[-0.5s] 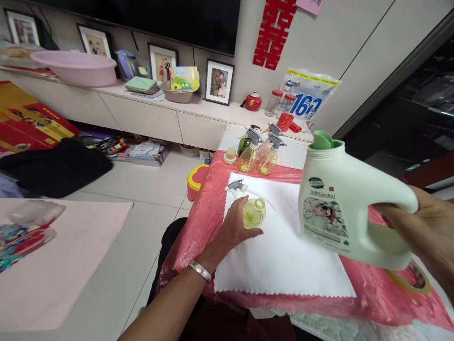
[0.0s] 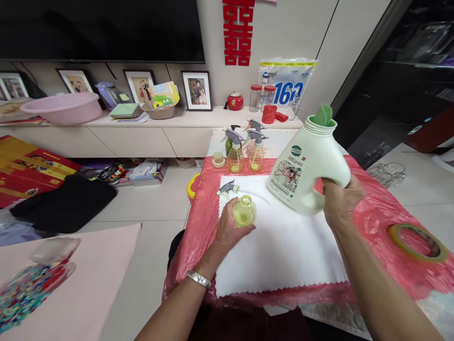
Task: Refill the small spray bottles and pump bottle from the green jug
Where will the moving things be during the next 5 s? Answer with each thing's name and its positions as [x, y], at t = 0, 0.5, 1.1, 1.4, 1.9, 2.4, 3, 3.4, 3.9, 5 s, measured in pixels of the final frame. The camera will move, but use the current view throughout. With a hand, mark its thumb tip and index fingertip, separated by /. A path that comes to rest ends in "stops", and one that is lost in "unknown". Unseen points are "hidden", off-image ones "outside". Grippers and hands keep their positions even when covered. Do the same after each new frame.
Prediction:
grey trigger spray head: [228, 188] [228, 188] [228, 188] [228, 188] [243, 162] [277, 148] [252, 192] [253, 195] [256, 191] [251, 195]
right hand: [322, 179]/[325, 180] [315, 185]/[319, 185] [254, 191]/[252, 190] [232, 191]/[235, 186] [245, 167]/[249, 167] [274, 154]/[274, 146] [252, 198]/[251, 188] [252, 201]/[250, 191] [253, 198]/[253, 188] [250, 200]/[250, 192]

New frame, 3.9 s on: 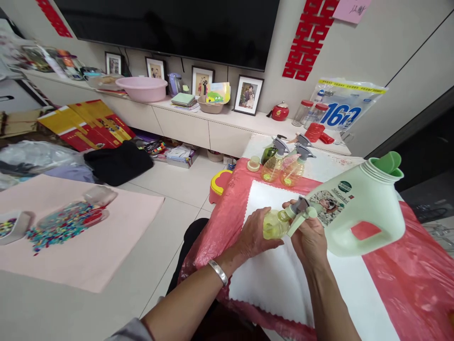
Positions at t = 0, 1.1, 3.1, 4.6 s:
grey trigger spray head: [301, 208] [292, 210] [286, 209] [290, 206]
right hand: [294, 214]/[293, 204] [288, 215]/[287, 206] [290, 217]/[282, 209] [281, 219]/[283, 209]

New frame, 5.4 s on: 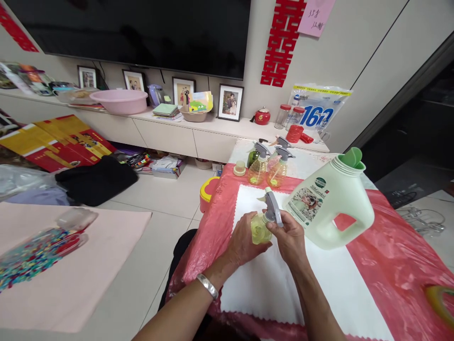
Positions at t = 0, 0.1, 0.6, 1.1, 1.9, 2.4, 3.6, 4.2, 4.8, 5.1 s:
left hand: [268, 244]/[257, 213] [268, 244]/[256, 213] [269, 242]/[259, 212] [254, 240]/[258, 217] [267, 224]/[265, 217] [264, 223]/[268, 214] [269, 228]/[265, 215] [267, 225]/[268, 216] [263, 225]/[268, 215] [267, 226]/[263, 217]

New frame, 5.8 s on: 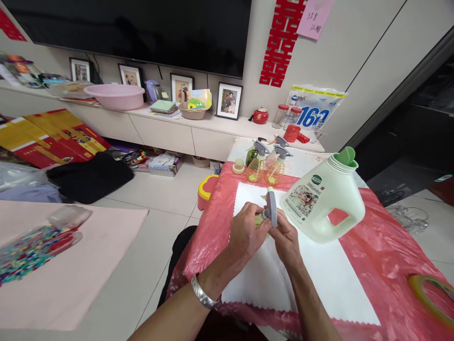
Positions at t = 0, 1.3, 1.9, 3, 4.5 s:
small yellow spray bottle: [260, 224] [260, 230] [266, 239] [362, 280] [350, 193]
grey trigger spray head: [271, 208] [283, 207] [301, 209] [450, 289] [364, 178]
left hand: [265, 220]/[264, 215] [250, 236]/[250, 224] [249, 225]/[265, 223] [263, 234]/[265, 222] [247, 221]/[255, 207]
right hand: [267, 224]/[265, 210] [273, 219]/[274, 211] [294, 228]/[290, 213] [359, 288]/[370, 260] [361, 189]/[362, 188]

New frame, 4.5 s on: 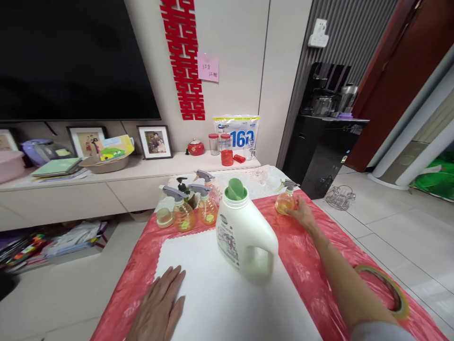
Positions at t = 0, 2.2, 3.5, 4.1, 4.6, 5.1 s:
small yellow spray bottle: [184, 217] hidden [183, 323] [191, 324] [195, 317] [198, 310]
grey trigger spray head: [175, 193] hidden [163, 299] [156, 318] [158, 334] [171, 309]
right hand: [291, 196]/[293, 194] [270, 259]/[268, 253] [159, 325]/[173, 307] [155, 338]/[163, 296] outside/[157, 301] [167, 325]/[168, 294]

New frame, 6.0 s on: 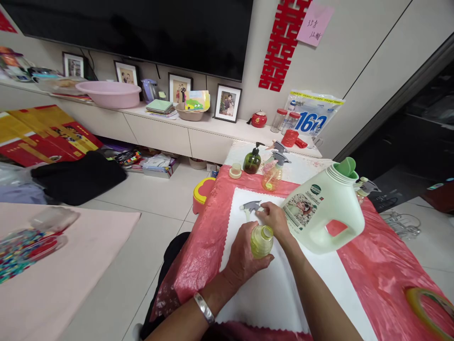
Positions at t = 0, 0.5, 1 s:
right hand: [257, 205]/[261, 205] [369, 225]/[390, 215] [332, 221]/[339, 225]

